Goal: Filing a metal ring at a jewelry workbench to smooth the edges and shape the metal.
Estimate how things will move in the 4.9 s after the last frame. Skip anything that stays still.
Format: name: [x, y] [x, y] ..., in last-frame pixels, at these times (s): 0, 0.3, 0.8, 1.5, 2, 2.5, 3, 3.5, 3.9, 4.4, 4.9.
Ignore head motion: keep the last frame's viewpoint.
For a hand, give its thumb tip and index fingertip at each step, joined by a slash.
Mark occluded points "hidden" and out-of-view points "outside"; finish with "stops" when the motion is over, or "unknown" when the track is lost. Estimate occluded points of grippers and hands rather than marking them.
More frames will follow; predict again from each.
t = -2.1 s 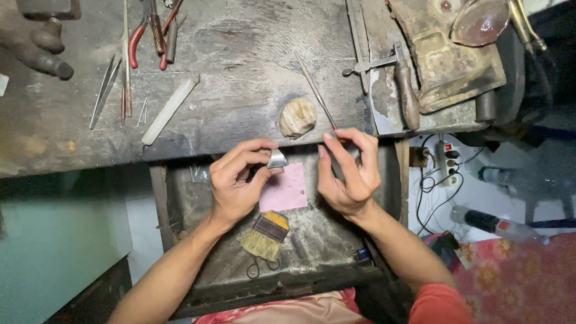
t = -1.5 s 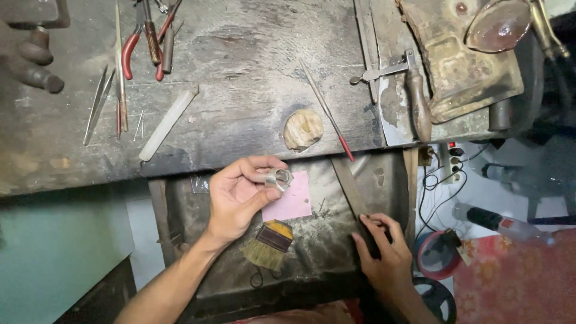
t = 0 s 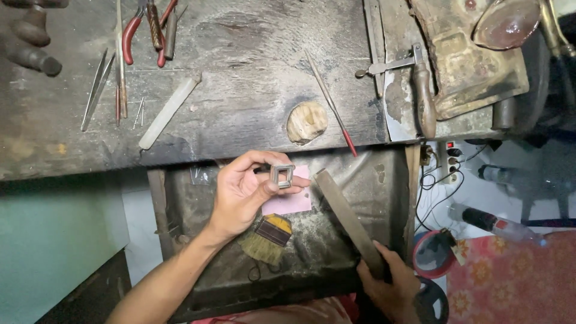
silver metal ring: [282, 176] [286, 174] [286, 172] [331, 115] [335, 104] [338, 105] [339, 104] [347, 116] [346, 112] stops
large flat metal file: [350, 222] [358, 204] [352, 200] [364, 181] [358, 154] [355, 150] [358, 153] [366, 162] [358, 167] [357, 174] [350, 113]
left hand: [278, 185]/[283, 166] [285, 182]/[279, 158] [296, 184]/[291, 158] [324, 121]/[332, 103] [334, 112]/[343, 93] [336, 111]/[341, 98] [338, 110]/[345, 101] [349, 125]/[353, 114] [352, 125]/[352, 113] [353, 121]/[354, 110] [357, 119]/[362, 113]
right hand: [361, 263]/[374, 241] [360, 248]/[377, 231] [356, 242]/[372, 225] [356, 239]/[373, 220] [356, 218]/[370, 197] [359, 215]/[366, 195] [364, 216]/[372, 196] [372, 221]/[379, 201] [366, 227]/[373, 210] [365, 228]/[372, 216] [363, 181]/[368, 163]

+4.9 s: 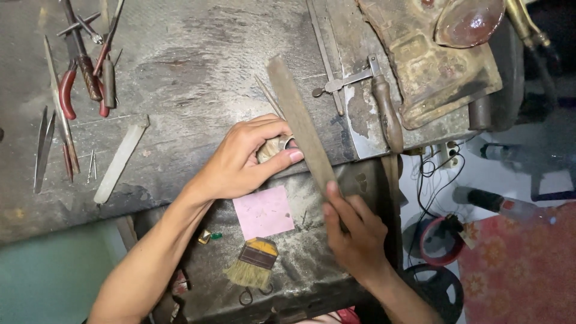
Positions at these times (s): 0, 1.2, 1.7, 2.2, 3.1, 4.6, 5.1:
large flat metal file: [306, 135] [301, 125] [322, 136] [304, 132] [305, 137] [325, 199] [300, 97]
right hand: [327, 206]/[330, 187] [326, 199]/[327, 181] [339, 215]/[341, 197] [325, 202]/[327, 183] [329, 209]/[330, 189] [338, 253]/[340, 241] [320, 173]/[318, 154]

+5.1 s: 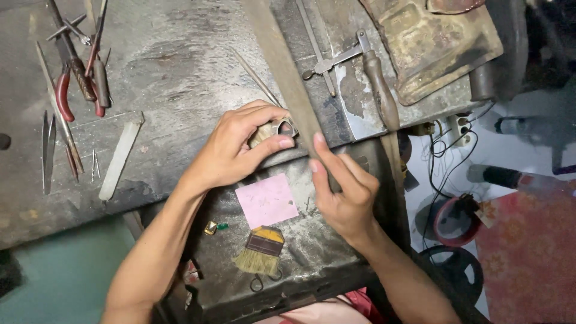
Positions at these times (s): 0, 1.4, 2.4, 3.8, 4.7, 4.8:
large flat metal file: [289, 81] [288, 101] [270, 67] [338, 165] [330, 183] [325, 187]
right hand: [315, 157]/[312, 138] [313, 177]/[311, 163] [298, 139]/[294, 124] [339, 217]/[359, 199] [347, 246]/[349, 227] [345, 247]/[346, 231]

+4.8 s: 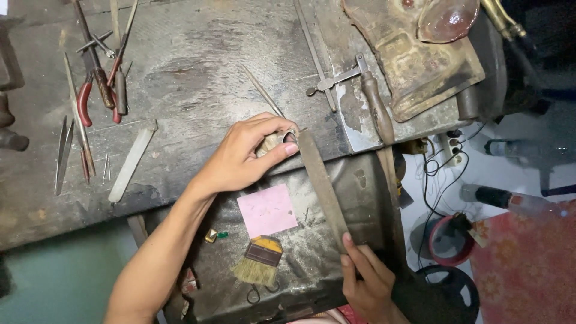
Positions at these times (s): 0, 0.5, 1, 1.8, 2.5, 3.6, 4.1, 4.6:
large flat metal file: [326, 195] [276, 77] [326, 192] [326, 196] [319, 166] [306, 140] [319, 164] [279, 80]
left hand: [295, 147]/[297, 137] [294, 147]/[288, 147] [292, 145]/[294, 138] [293, 143]/[294, 136] [292, 145]/[300, 131] [293, 145]/[288, 142] [291, 145]/[298, 133] [293, 143]/[286, 147]
right hand: [345, 254]/[346, 237] [304, 153]/[300, 137] [343, 246]/[342, 230] [342, 253]/[346, 236] [335, 229]/[340, 212] [326, 206]/[323, 189] [333, 230]/[338, 212] [303, 153]/[305, 131]

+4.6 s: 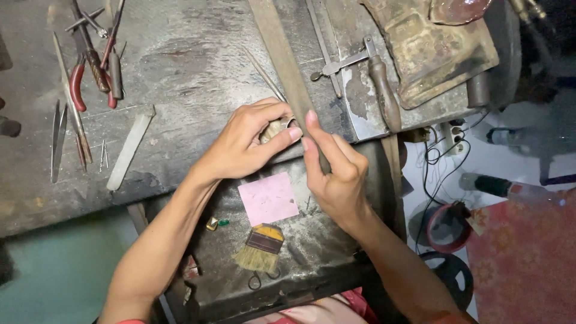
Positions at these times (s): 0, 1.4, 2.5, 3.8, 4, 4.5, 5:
large flat metal file: [284, 63] [318, 151] [282, 70] [319, 160] [281, 71] [325, 178] [303, 93]
left hand: [299, 130]/[291, 133] [297, 130]/[294, 130] [297, 129]/[289, 132] [297, 133]/[292, 130] [297, 134]/[290, 134] [295, 132]/[300, 120] [296, 132]/[304, 122]
right hand: [308, 140]/[311, 117] [336, 211]/[333, 196] [311, 146]/[311, 123] [335, 218]/[333, 203] [306, 143]/[302, 129] [342, 235]/[344, 220] [324, 172]/[329, 153]

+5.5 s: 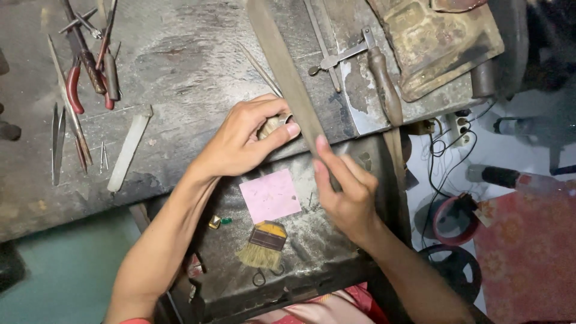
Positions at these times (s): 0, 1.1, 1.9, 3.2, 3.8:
large flat metal file: [290, 82] [306, 99] [316, 108] [281, 67] [309, 129]
right hand: [317, 159]/[314, 145] [329, 180]/[326, 164] [338, 188]/[335, 171] [305, 141]/[300, 124] [330, 194]/[326, 179]

